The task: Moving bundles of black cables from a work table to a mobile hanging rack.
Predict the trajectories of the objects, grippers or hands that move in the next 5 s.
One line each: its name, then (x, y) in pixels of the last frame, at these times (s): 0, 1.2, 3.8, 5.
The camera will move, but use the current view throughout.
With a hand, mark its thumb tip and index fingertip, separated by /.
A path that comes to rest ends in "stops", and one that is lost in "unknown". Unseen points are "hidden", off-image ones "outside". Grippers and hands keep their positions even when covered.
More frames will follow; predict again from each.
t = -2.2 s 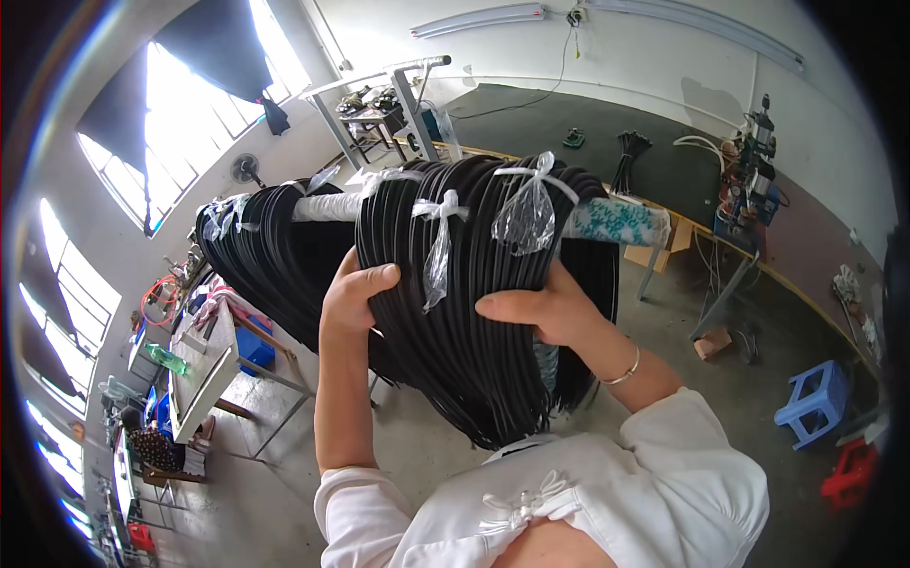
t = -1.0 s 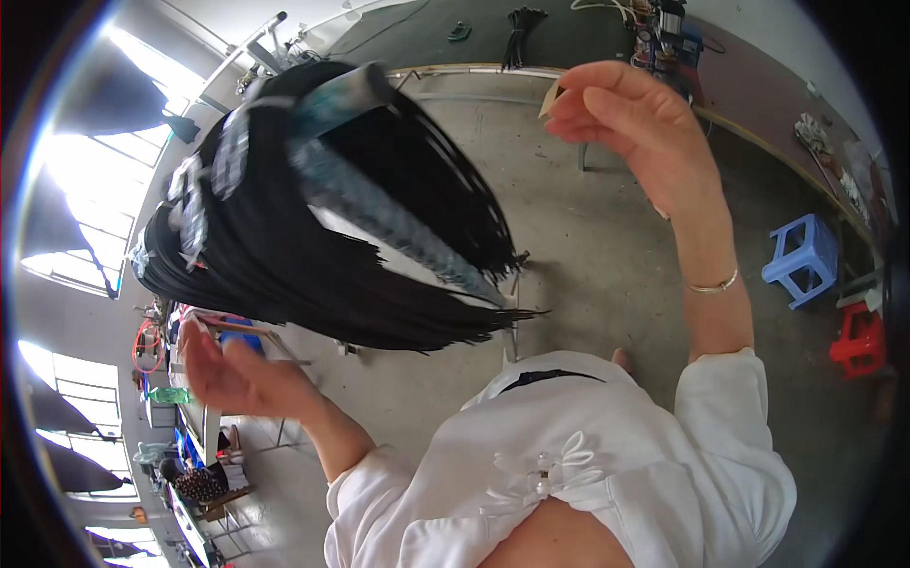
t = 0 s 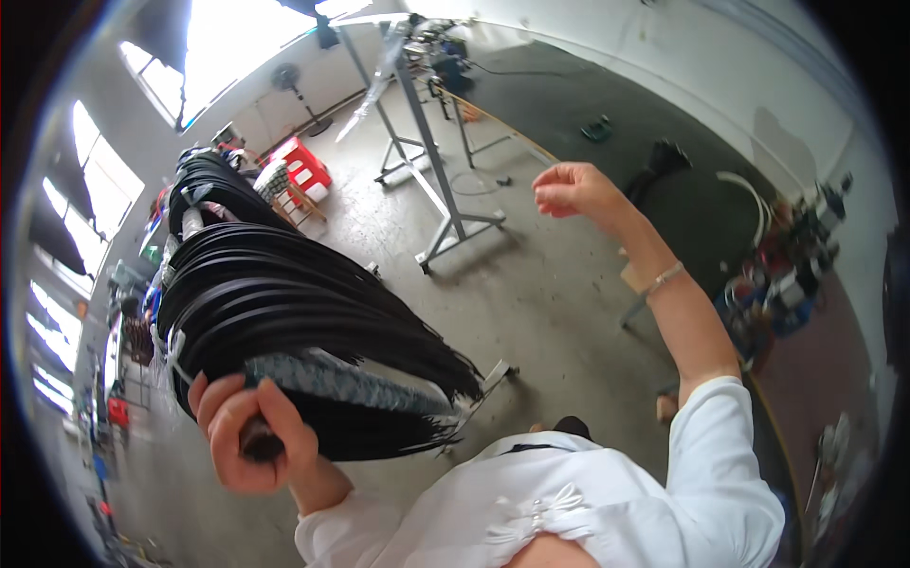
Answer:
bunch of tied black cable bundles: (306, 319) (297, 447) (449, 429) (449, 429)
wheeled rack with plastic-wrapped posts: (284, 305) (288, 307) (446, 417) (446, 417)
bare gray wheeled rack: (405, 128) (419, 134) (755, 524) (635, 553)
untied black cable bundle: (227, 199) (257, 259) hidden hidden
left hand: (263, 379)/(250, 399) outside unknown
right hand: (539, 191)/(538, 189) (427, 24)/(431, 22) unknown

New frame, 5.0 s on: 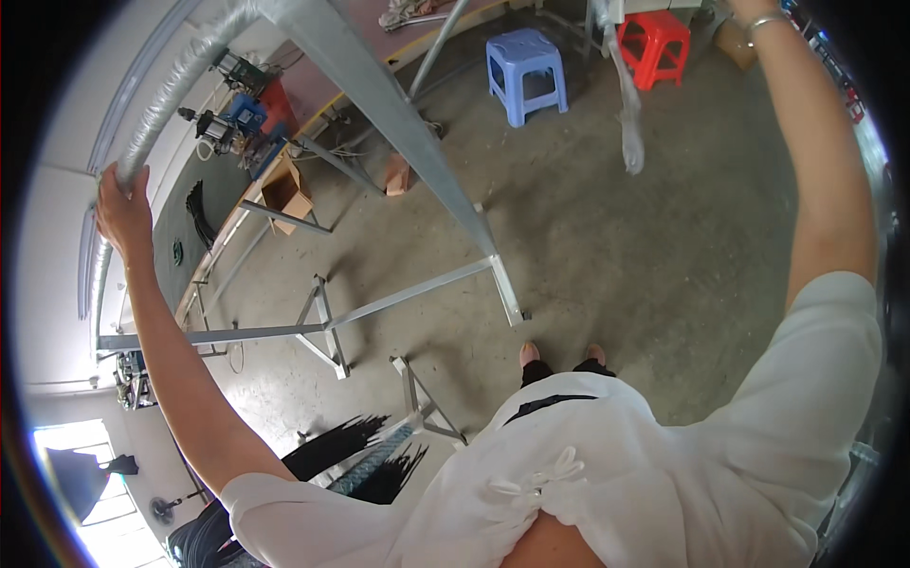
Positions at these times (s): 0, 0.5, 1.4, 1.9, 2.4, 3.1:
bare gray wheeled rack: (291, 220) (464, 154) (770, 25) hidden hidden hidden
left hand: (138, 170)/(116, 165) (205, 53)/(172, 45) unknown

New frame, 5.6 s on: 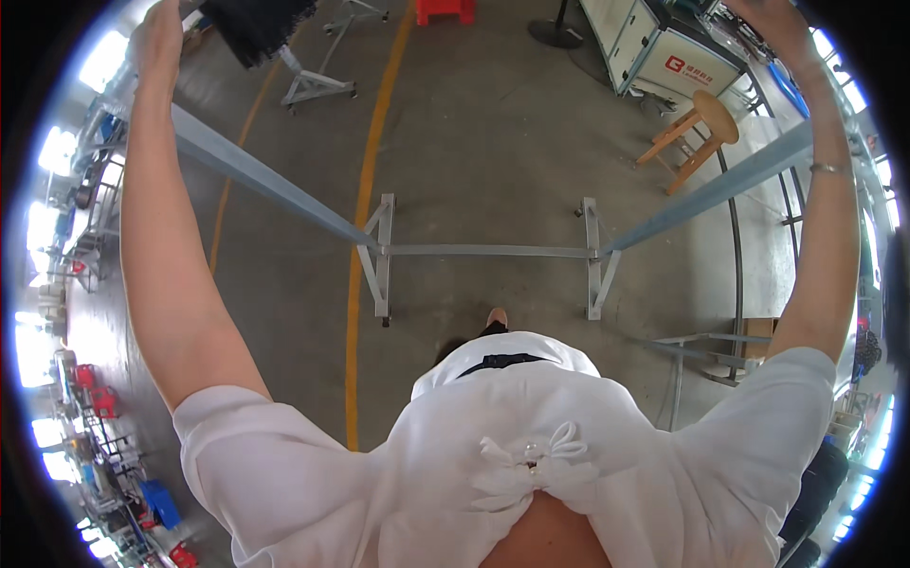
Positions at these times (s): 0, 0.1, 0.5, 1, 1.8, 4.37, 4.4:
bare gray wheeled rack: (491, 135) (483, 108) (493, 1) outside (631, 16) hidden hidden

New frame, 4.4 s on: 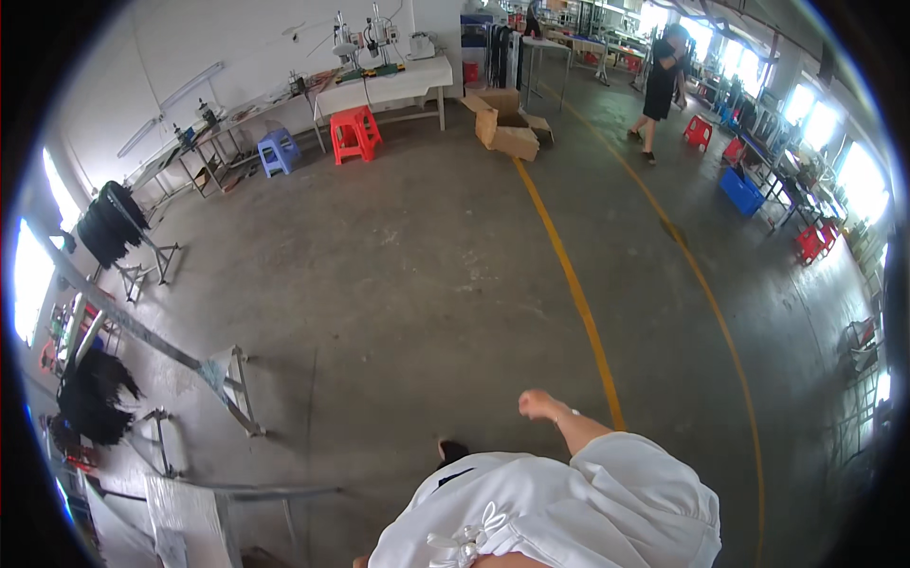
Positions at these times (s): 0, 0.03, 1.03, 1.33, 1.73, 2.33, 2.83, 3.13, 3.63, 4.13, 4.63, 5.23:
bunch of tied black cable bundles: (117, 220) (117, 220) (117, 220) (117, 220) (117, 220) (117, 220) (117, 220) (117, 220) (117, 220) (117, 220) (127, 195) (114, 190)
wheeled rack with plastic-wrapped posts: (131, 241) (131, 241) (131, 241) (131, 241) (131, 241) (131, 241) (131, 241) (131, 241) (136, 226) (135, 224) (135, 227) (140, 221)
untied black cable bundle: hidden hidden hidden hidden hidden (111, 222) (111, 222) (111, 222) (111, 222) (111, 222) (113, 201) (117, 198)
left hand: (381, 544)/(377, 545) (375, 532)/(372, 533) (291, 388)/(294, 390) (218, 300)/(220, 305) (201, 310)/(203, 314) (148, 312)/(149, 314) (122, 296)/(124, 300) (112, 311)/(113, 313) (90, 248)/(88, 250) (92, 215)/(88, 212) (92, 211)/(88, 208) (92, 202)/(89, 200)
right hand: (524, 410)/(525, 408) (526, 406)/(528, 407) (339, 235)/(339, 235) (325, 228)/(327, 229) (262, 214)/(263, 216) (198, 227)/(200, 229) (144, 221)/(145, 222) (106, 213)/(106, 212) (106, 193)/(106, 191) (109, 189)/(107, 188) (113, 182)/(112, 179) unknown

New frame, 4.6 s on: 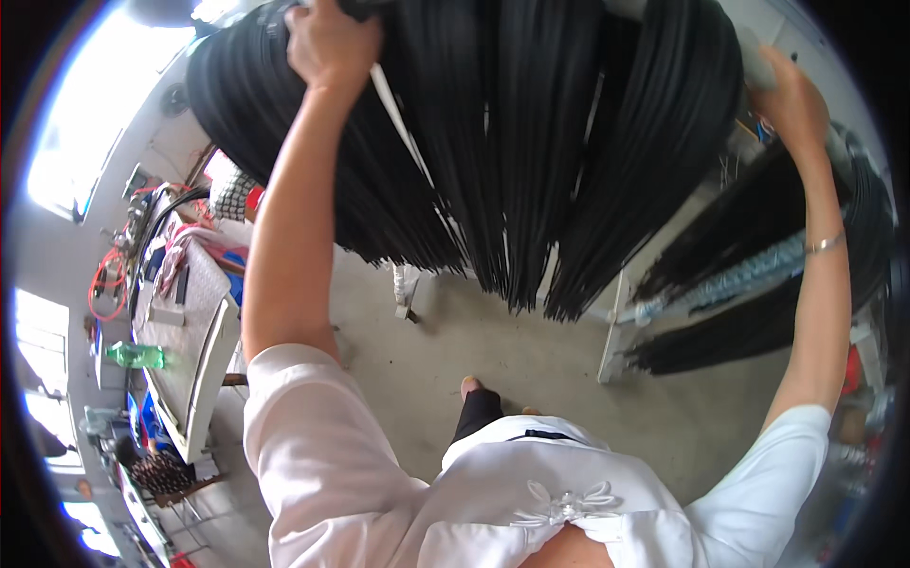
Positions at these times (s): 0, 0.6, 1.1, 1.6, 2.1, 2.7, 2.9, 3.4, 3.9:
bunch of tied black cable bundles: (768, 263) (749, 125) (639, 35) outside outside outside outside outside outside
wheeled rack with plastic-wrapped posts: (533, 185) (529, 142) (505, 86) (451, 44) (438, 18) (406, 8) (406, 3) outside outside
untied black cable bundle: (661, 142) (621, 90) outside outside outside outside outside outside outside
left hand: (359, 14)/outside outside outside outside outside outside outside outside outside

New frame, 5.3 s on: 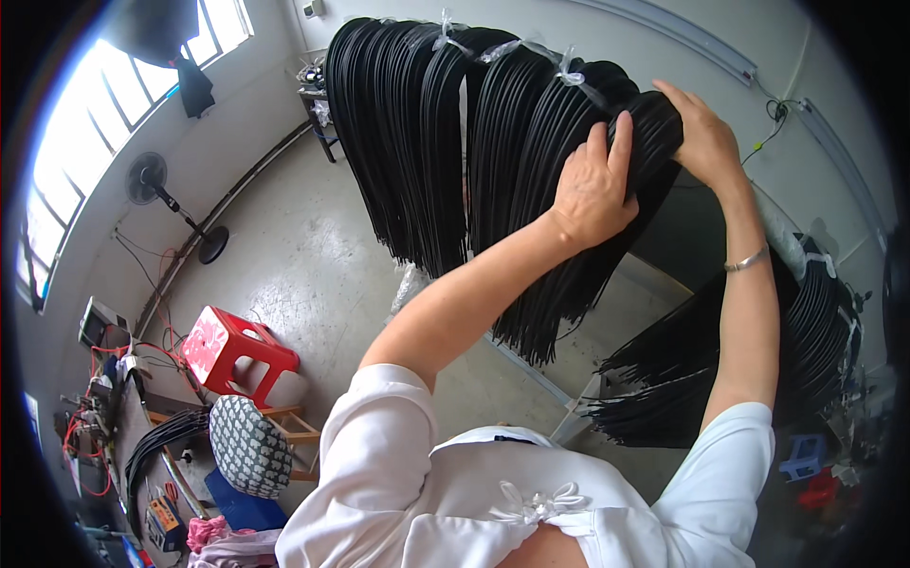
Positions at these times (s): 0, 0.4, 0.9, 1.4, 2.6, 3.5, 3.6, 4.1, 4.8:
untied black cable bundle: (604, 227) (602, 210) (604, 201) (560, 250) hidden hidden hidden hidden hidden
left hand: (631, 198)/(621, 113) (513, 89)/(470, 63) (532, 60)/(500, 31) (400, 303)/(384, 276) (302, 484)/(308, 484) (189, 368)/(198, 365) (191, 372)/(200, 368) (193, 352)/(202, 356) (175, 348)/(182, 351)
right hand: (669, 134)/(664, 84) (694, 138)/(673, 83) (691, 130)/(667, 73) unknown

